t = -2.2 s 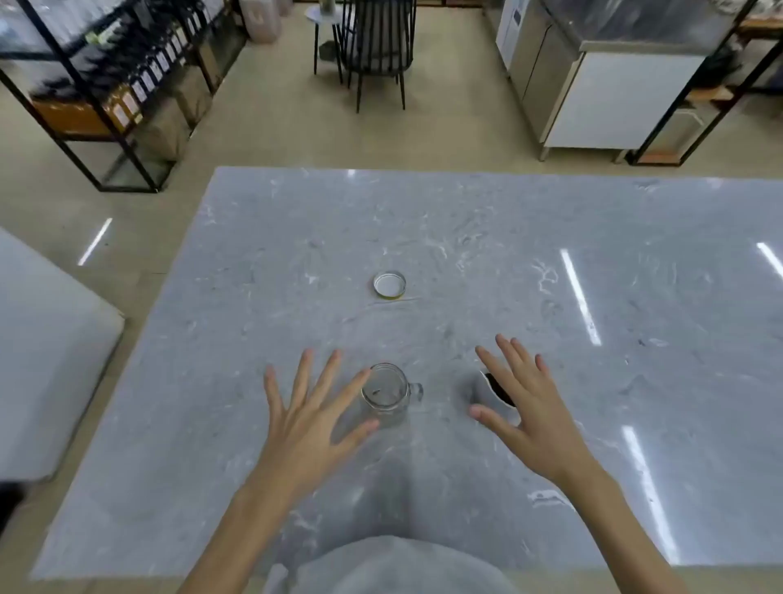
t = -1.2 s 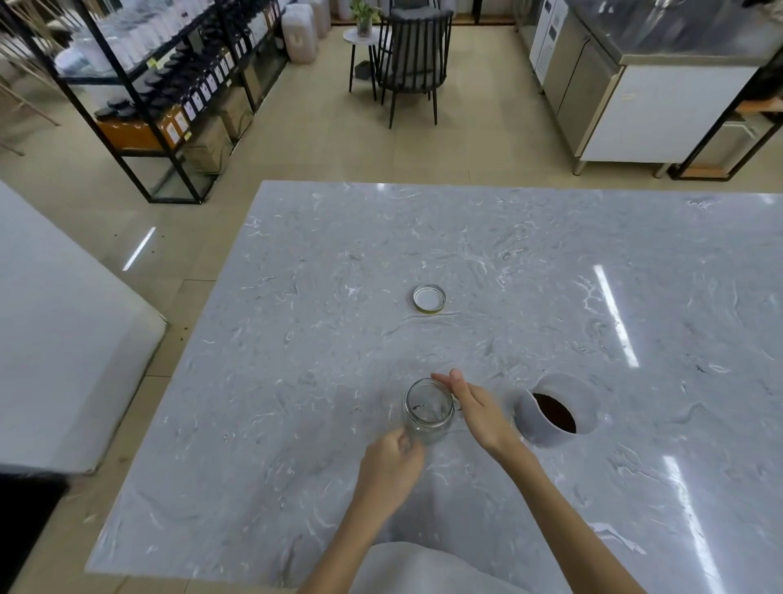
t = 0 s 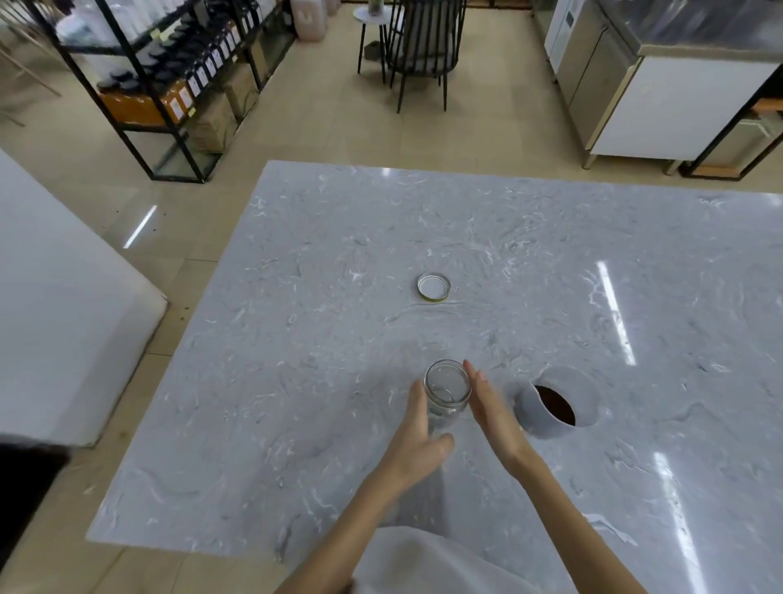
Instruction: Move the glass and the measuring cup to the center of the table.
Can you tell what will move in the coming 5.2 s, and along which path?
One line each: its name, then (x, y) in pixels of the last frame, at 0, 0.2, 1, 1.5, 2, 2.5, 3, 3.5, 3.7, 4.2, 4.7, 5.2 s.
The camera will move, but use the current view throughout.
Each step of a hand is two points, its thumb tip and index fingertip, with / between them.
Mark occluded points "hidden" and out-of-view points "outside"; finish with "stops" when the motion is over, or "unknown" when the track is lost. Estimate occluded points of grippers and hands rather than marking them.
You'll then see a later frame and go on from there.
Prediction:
translucent plastic measuring cup: (557, 403) (557, 403) (557, 403) (557, 403) (549, 392) (574, 388) (546, 408) (548, 412) (548, 412) (547, 406) (556, 417) (564, 396)
left hand: (445, 440)/(433, 380) (451, 428)/(436, 375) (461, 426)/(428, 367) (469, 426)/(450, 362) stops
right hand: (473, 373)/(461, 362) (475, 392)/(470, 378) (476, 380)/(472, 365) (530, 402)/(577, 341) (533, 408)/(564, 361) (550, 404)/(585, 359) (530, 440)/(555, 365) (595, 466)/(614, 439) (584, 440)/(614, 417) (593, 395)/(601, 367) (544, 444)/(586, 394) (533, 407)/(593, 378)

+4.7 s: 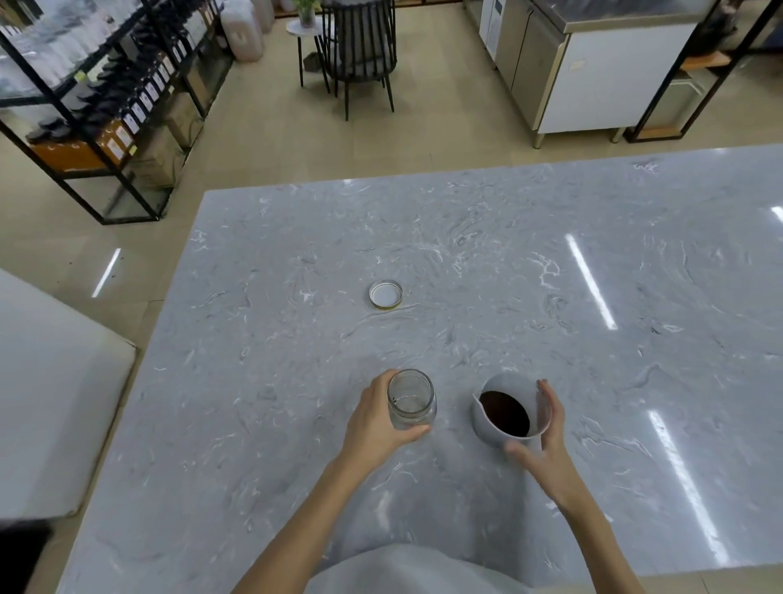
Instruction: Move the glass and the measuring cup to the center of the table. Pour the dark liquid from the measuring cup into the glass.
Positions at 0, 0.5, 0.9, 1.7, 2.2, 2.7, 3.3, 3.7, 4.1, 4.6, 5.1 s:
clear glass jar with handle: (411, 399) (410, 399) (411, 401) (414, 396) (424, 376) (448, 250) (453, 180) (444, 158) (445, 164) (453, 159) (461, 162)
translucent plastic measuring cup: (510, 409) (517, 386) (528, 393) (513, 387) (524, 361) (553, 178) (501, 19) outside outside outside outside
left hand: (429, 430)/(399, 373) (432, 430)/(400, 373) (431, 431)/(400, 375) (437, 429)/(411, 370) (449, 410)/(424, 359) (484, 280)/(431, 219) (493, 190)/(422, 141) (488, 159)/(412, 117) (491, 164)/(415, 120) (501, 159)/(424, 113) (509, 164)/(428, 122)
right hand: (500, 440)/(537, 381) (487, 403)/(542, 364) (499, 414)/(548, 374) (492, 403)/(537, 359) (502, 387)/(540, 331) (545, 233)/(542, 120) (501, 122)/outside (490, 89)/outside (497, 80)/outside (508, 76)/outside (519, 82)/outside

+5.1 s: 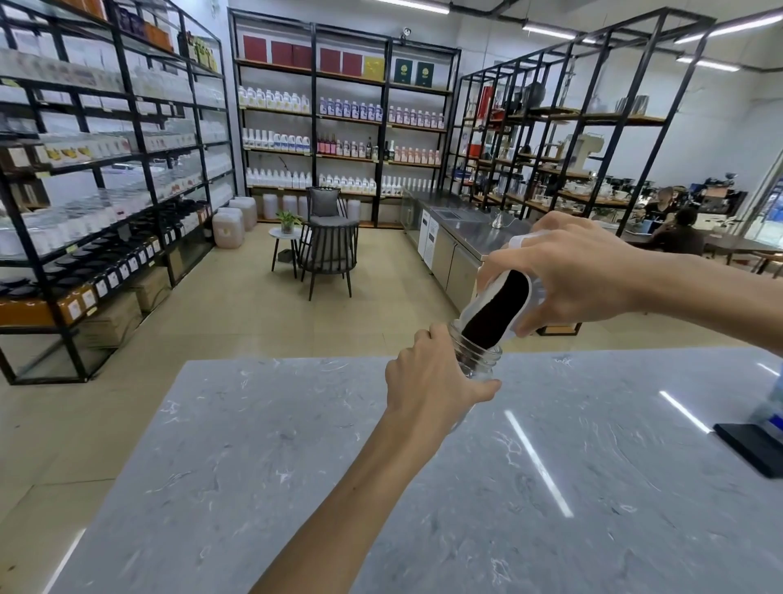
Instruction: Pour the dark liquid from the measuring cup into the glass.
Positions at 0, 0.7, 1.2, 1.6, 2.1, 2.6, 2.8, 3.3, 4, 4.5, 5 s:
clear glass jar with handle: (469, 371) (471, 373) (476, 378) (475, 377) (474, 369) (486, 314) (492, 300) (504, 301) (481, 323) (473, 324) (476, 339)
translucent plastic measuring cup: (503, 298) (507, 293) (507, 299) (503, 301) (491, 295) (493, 217) (502, 202) (518, 188) (527, 166) (524, 153) (539, 164)
left hand: (502, 376)/(443, 344) (503, 380)/(447, 347) (505, 384)/(451, 347) (500, 383)/(448, 348) (501, 374)/(445, 343) (520, 304)/(451, 277) (525, 291)/(455, 265) (544, 282)/(472, 259) (531, 303)/(467, 277) (526, 307)/(483, 280) (516, 325)/(521, 286)
right hand: (511, 337)/(475, 285) (516, 340)/(476, 292) (521, 346)/(475, 301) (523, 349)/(475, 301) (518, 342)/(460, 299) (532, 261)/(459, 234) (537, 243)/(466, 218) (559, 232)/(477, 205) (554, 237)/(469, 194) (540, 208)/(470, 173) (541, 207)/(491, 181)

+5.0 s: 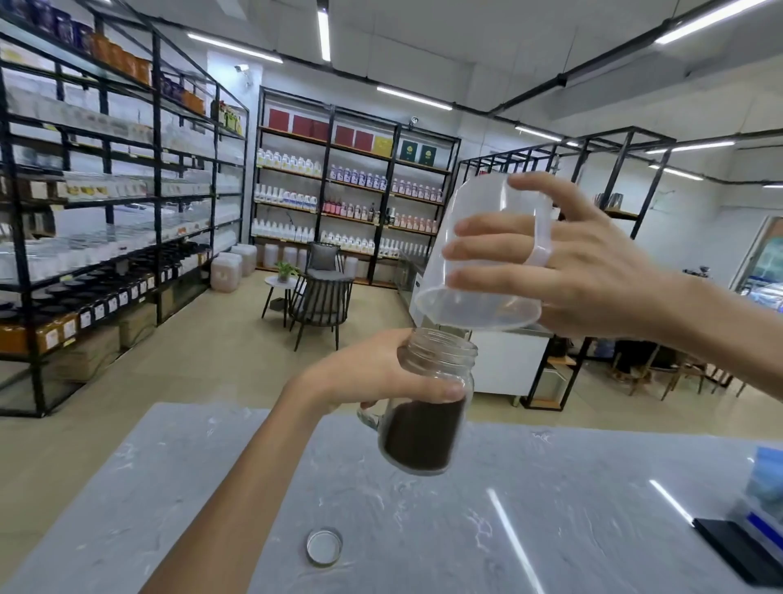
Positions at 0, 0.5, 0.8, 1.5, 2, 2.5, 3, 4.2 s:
clear glass jar with handle: (427, 402) (425, 411) (423, 417) (416, 419) (400, 443) outside outside outside
translucent plastic measuring cup: (486, 254) (477, 278) (472, 289) (462, 296) (478, 345) outside outside outside
left hand: (464, 392)/(469, 356) (464, 398)/(467, 363) (463, 403)/(463, 368) (448, 411)/(447, 380) (427, 462)/(414, 403) outside outside outside
right hand: (491, 288)/(443, 265) (499, 290)/(439, 290) (499, 294)/(436, 299) (486, 312)/(425, 297) (479, 391)/(480, 293) outside/(508, 591) outside outside

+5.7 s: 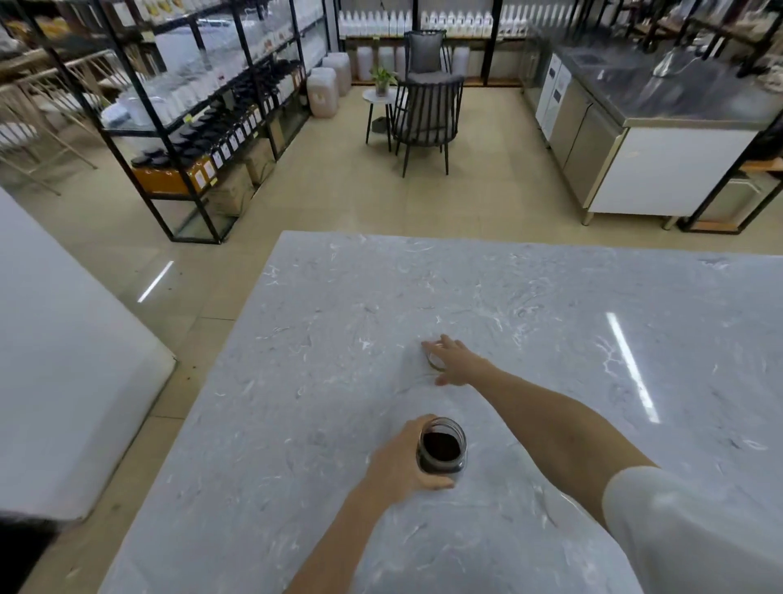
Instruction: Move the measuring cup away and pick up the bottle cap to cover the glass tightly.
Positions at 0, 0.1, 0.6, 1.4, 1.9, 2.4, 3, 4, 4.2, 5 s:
gold metal jar lid: (438, 358) (437, 358) (470, 379) (441, 441) (440, 437) (440, 438) (442, 439) (443, 444) stops
left hand: (456, 484)/(436, 419) (456, 483)/(436, 418) (458, 481)/(437, 417) (461, 484)/(447, 423) (454, 478)/(456, 430) (456, 483)/(441, 424) (458, 487)/(441, 425) (459, 487)/(442, 432) (458, 486)/(442, 431) (461, 496)/(455, 442)
right hand: (440, 381)/(428, 340) (440, 377)/(429, 346) (459, 387)/(473, 370) (438, 468)/(439, 416) (418, 454)/(455, 418) (429, 464)/(433, 413) (439, 465)/(427, 414) (435, 444)/(468, 434) (418, 449)/(432, 407) (423, 464)/(444, 424)

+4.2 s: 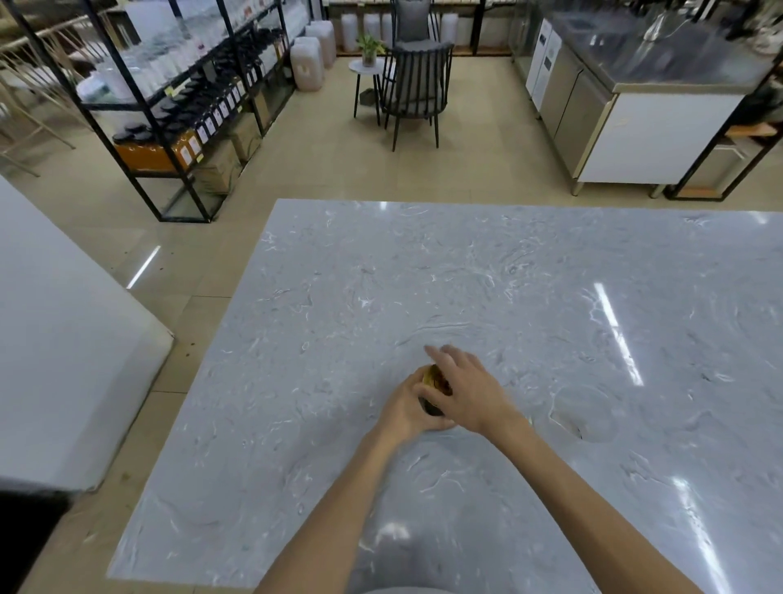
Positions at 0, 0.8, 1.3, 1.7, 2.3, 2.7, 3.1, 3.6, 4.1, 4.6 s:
clear glass jar with handle: (433, 397) (435, 394) hidden hidden hidden (444, 409) (444, 423) (477, 396) (478, 292) (458, 287)
translucent plastic measuring cup: (580, 418) (580, 418) (580, 418) (580, 418) (580, 418) (580, 418) (580, 418) (586, 413) (569, 289) (579, 286)
gold metal jar lid: (438, 382) (442, 383) (450, 392) (451, 408) (443, 412) (448, 398) (447, 411) (475, 387) (475, 280) (453, 275)
left hand: (457, 419)/(441, 373) (459, 425)/(453, 381) (464, 399)/(460, 389) (461, 411)/(455, 409) (455, 427)/(449, 415) (454, 418)/(434, 405) (471, 439)/(426, 364) (486, 419)/(485, 363) (483, 311)/(481, 267) (455, 303)/(460, 264)
right hand: (419, 384)/(431, 349) (424, 397)/(442, 365) (440, 376)/(440, 380) (437, 397)/(435, 396) (428, 405)/(429, 403) (425, 400)/(450, 377) (461, 427)/(427, 357) (552, 437)/(578, 374) (544, 309)/(553, 261) (550, 305)/(567, 259)

